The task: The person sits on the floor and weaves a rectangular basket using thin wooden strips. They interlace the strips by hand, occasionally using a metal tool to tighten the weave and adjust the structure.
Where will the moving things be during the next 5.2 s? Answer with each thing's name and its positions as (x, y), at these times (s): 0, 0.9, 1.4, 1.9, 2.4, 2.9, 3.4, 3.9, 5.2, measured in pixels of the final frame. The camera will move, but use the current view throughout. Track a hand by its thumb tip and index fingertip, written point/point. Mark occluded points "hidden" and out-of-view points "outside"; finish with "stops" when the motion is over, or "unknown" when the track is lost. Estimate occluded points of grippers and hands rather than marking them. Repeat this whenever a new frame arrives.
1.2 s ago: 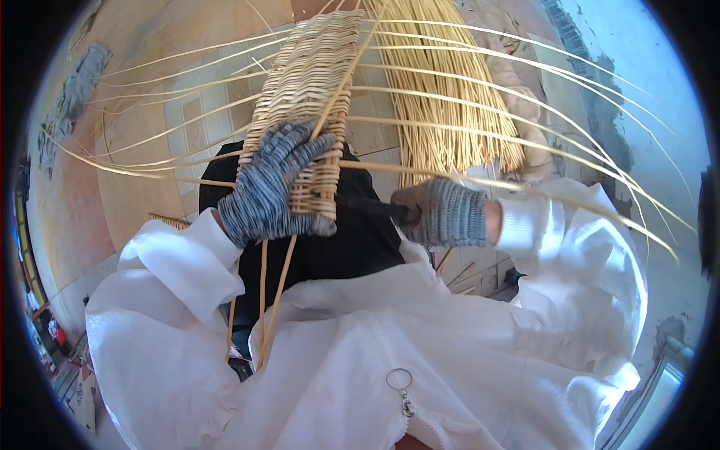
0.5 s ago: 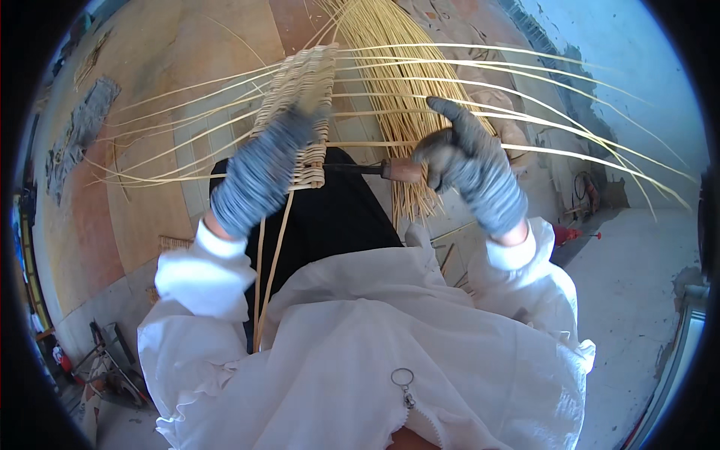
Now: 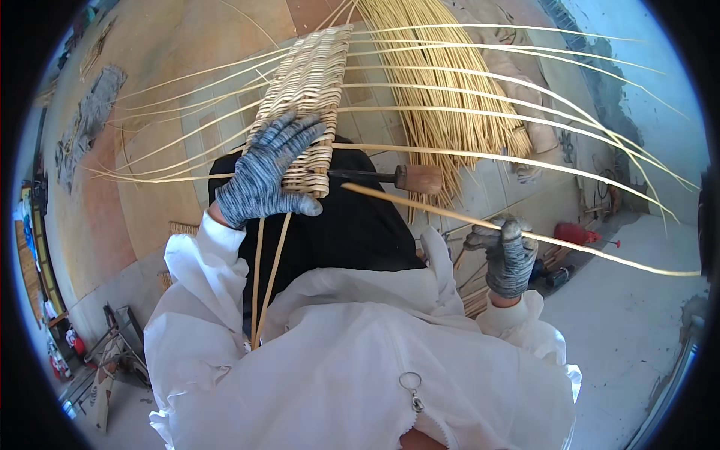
long thin willow strip: (512, 232) (492, 221) (491, 231) (493, 201) (511, 163) (538, 208) (538, 208) (538, 208) hidden
left hand: (316, 207)/(317, 130) (329, 222)/(337, 146) (328, 225)/(342, 161) (295, 184)/(317, 153) (312, 168)/(322, 137) (331, 203)/(329, 131) (315, 195)/(327, 143) (345, 186)/(370, 140) (233, 348)/(207, 355)
right hand: (511, 225)/(495, 221) (522, 210)/(459, 211) (509, 175)/(456, 191) (498, 193)/(426, 206) (521, 145)/(490, 179) (387, 189)/(370, 145) (434, 224)/(427, 202) (413, 257)/(415, 207) (315, 156)/(307, 121)

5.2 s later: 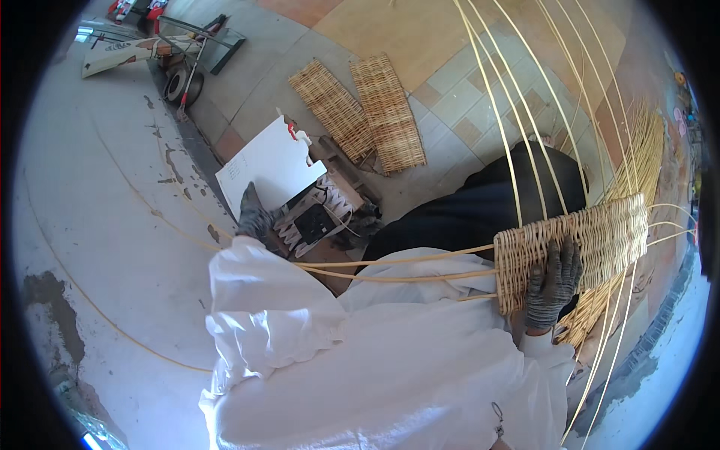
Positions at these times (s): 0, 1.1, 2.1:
white cardboard sheet: (270, 166) (269, 171) (274, 181)
left hand: (283, 205)/(255, 180) (265, 214)/(266, 212) (279, 222)/(285, 222)

